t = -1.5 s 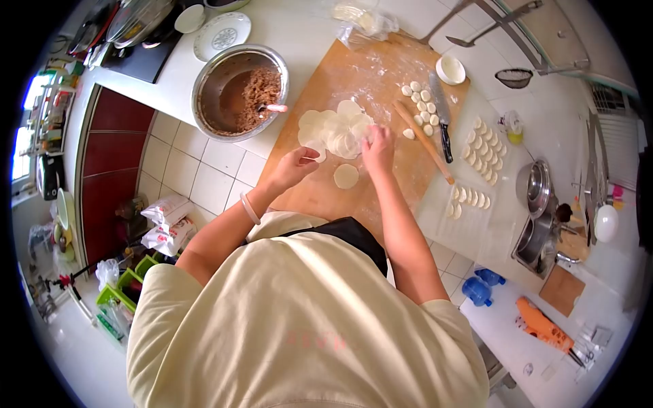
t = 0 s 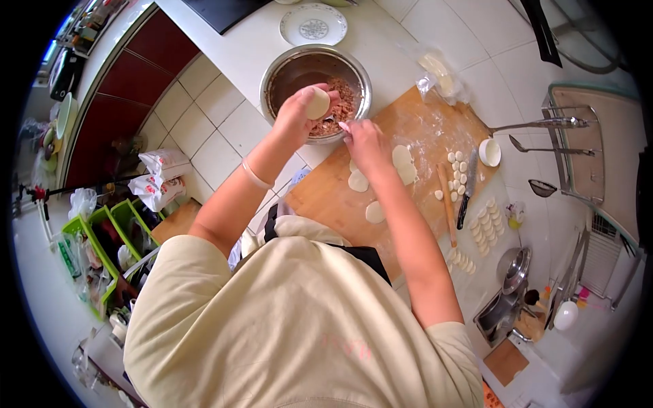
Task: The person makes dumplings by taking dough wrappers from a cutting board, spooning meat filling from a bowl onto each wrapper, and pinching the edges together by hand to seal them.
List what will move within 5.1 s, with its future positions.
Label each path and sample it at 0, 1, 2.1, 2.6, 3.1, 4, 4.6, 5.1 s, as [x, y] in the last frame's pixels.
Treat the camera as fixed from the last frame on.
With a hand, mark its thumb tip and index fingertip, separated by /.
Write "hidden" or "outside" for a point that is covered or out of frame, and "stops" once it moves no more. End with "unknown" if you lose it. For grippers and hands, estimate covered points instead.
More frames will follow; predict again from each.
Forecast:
metal spoon with pink handle: [342, 125] [334, 128] [347, 115] [357, 116] [357, 116] [347, 121] [351, 125] [334, 127]
round dumpling wrapper: [317, 103] [282, 102] [325, 101] [330, 102] [332, 104] [328, 104] [324, 106] [307, 108]
left hand: [311, 86]/[324, 86] [270, 89]/[286, 87] [299, 85]/[328, 83] [308, 82]/[336, 84] [309, 82]/[339, 86] [304, 85]/[333, 88] [303, 86]/[328, 90] [287, 87]/[309, 90]
right hand: [350, 130]/[351, 127] [350, 124]/[345, 127] [358, 131]/[356, 120] [371, 138]/[369, 124] [372, 139]/[372, 126] [368, 142]/[365, 129] [376, 144]/[370, 134] [342, 138]/[340, 131]

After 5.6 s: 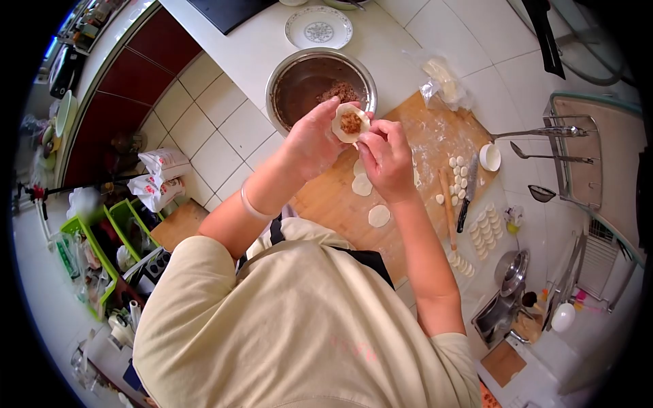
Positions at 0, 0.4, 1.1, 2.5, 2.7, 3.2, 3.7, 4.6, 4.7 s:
metal spoon with pink handle: [348, 133] [361, 137] stops
round dumpling wrapper: [350, 123] [368, 144] [377, 155] [389, 151] [392, 154] [392, 159] [405, 169] [410, 164] [403, 162]
left hand: [332, 98]/[361, 105] [375, 145]/[384, 137] [381, 165]/[387, 129] [386, 157]/[394, 139] [391, 158]/[399, 142] [396, 166]/[400, 132] [395, 165]/[408, 154] [394, 147]/[400, 125] [397, 147]/[405, 130]
right hand: [361, 143]/[364, 136] [379, 147]/[380, 145] [389, 159]/[394, 154] [404, 160]/[413, 154] [409, 160]/[416, 159] [406, 163]/[412, 160] [410, 171]/[419, 125] [435, 151]/[400, 151] [426, 148]/[390, 152]

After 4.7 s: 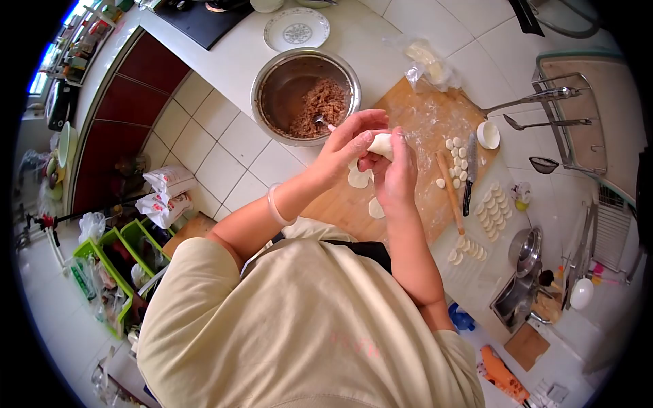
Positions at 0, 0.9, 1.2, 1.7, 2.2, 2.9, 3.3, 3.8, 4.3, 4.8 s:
round dumpling wrapper: [382, 146] [377, 150] [380, 154] [389, 166] [402, 156] [412, 166] [423, 159] [405, 140] [408, 144] [407, 145]
left hand: [369, 131]/[381, 113] [373, 131]/[395, 129] [382, 138]/[402, 147] [389, 149]/[412, 154] [403, 141]/[421, 140] [408, 165]/[415, 155] [411, 163]/[424, 151] [391, 139]/[400, 128] [395, 146]/[403, 134] [395, 147]/[401, 138]
right hand: [404, 129]/[368, 137] [390, 133]/[365, 130] [391, 137]/[368, 131] [408, 134]/[382, 129] [430, 140]/[392, 141] [435, 158]/[412, 118] [446, 152]/[427, 125] [412, 158]/[417, 157] stops

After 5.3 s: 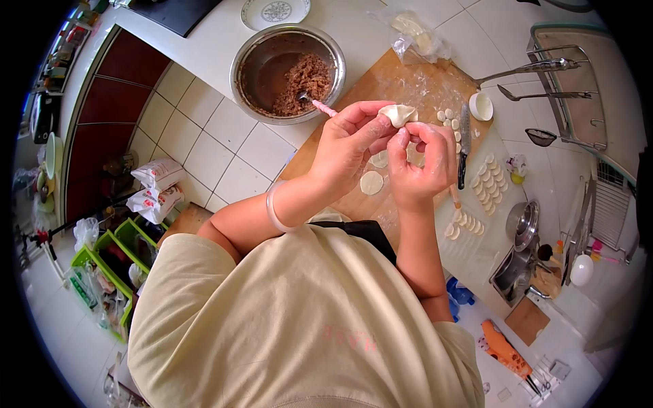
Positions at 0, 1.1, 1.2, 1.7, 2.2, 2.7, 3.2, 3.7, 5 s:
round dumpling wrapper: [398, 114] [424, 168] [432, 181] [441, 230] [462, 238] stops
round dumpling wrapper: hidden hidden hidden hidden hidden hidden [392, 143] [396, 117] [260, 78]
left hand: [385, 115]/[392, 106] [417, 166]/[417, 161] [428, 178]/[427, 173] [445, 227]/[444, 221] [406, 214]/[405, 210] [365, 184]/[364, 182] [351, 178]/[353, 175] [383, 128]/[392, 139] [251, 65]/[264, 63]
right hand: [404, 129]/[411, 128] [426, 194]/[430, 186] [440, 199]/[447, 192] [447, 233]/[451, 227] [466, 237]/[468, 236] [455, 181]/[455, 179] [397, 140]/[402, 138] [407, 115]/[409, 116] [326, 93]/[328, 95]

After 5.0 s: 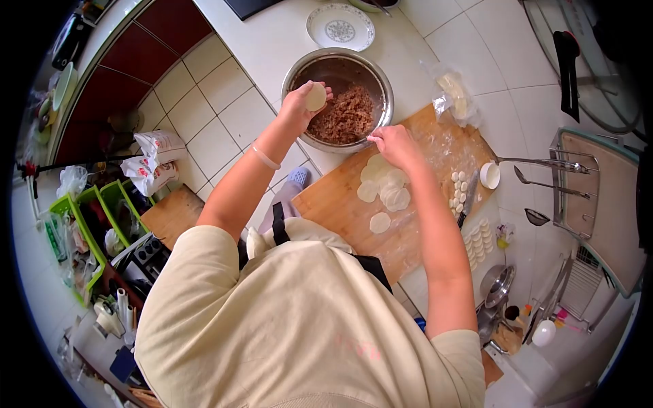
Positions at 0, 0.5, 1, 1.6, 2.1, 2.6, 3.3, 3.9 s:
metal spoon with pink handle: [369, 138] [369, 138] [380, 127] [385, 133] [396, 128] [372, 139] stops
round dumpling wrapper: [315, 97] [314, 98] [360, 105] [367, 104] [356, 104] [351, 114] [395, 164] [408, 176]
left hand: [312, 82]/[323, 83] [305, 81]/[318, 81] [338, 84]/[365, 87] [344, 80]/[375, 85] [333, 81]/[359, 86] [329, 86]/[362, 96] [405, 173]/[412, 157] [407, 185]/[415, 164]
right hand: [375, 136]/[376, 138] [381, 143]/[373, 142] [393, 144]/[389, 133] [400, 151]/[396, 139] [407, 146]/[403, 135] [377, 137]/[383, 128] [408, 166]/[412, 165] [424, 180]/[431, 180]

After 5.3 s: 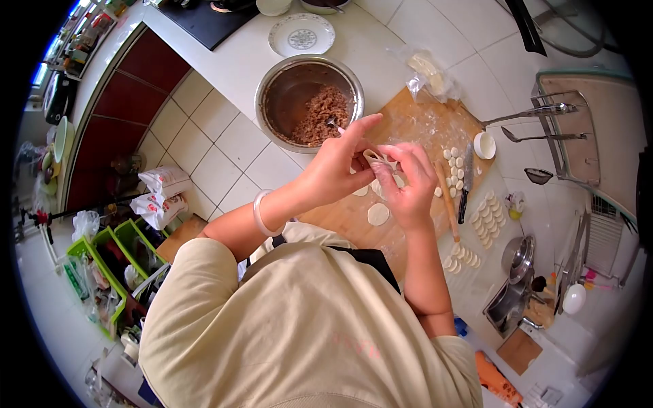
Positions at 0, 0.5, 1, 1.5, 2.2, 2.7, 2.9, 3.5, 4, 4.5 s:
round dumpling wrapper: [380, 160] [382, 157] [382, 160] [385, 154] [395, 152] [398, 150] [391, 154] [389, 163] [398, 173] [421, 165]
left hand: [376, 170]/[376, 116] [380, 163]/[379, 123] [378, 163]/[392, 156] [370, 138]/[387, 126] [384, 138]/[397, 138] [380, 142]/[380, 143] [383, 135]/[396, 136] [394, 145]/[417, 156] [401, 154]/[423, 162] [425, 149]/[439, 147]
right hand: [382, 159]/[385, 153] [366, 159]/[382, 133] [397, 153]/[376, 132] [402, 139]/[371, 147] [412, 141]/[386, 137] [420, 143]/[395, 140] [409, 143]/[390, 140] [405, 148]/[383, 141] [413, 154]/[388, 154] [444, 149]/[410, 150]

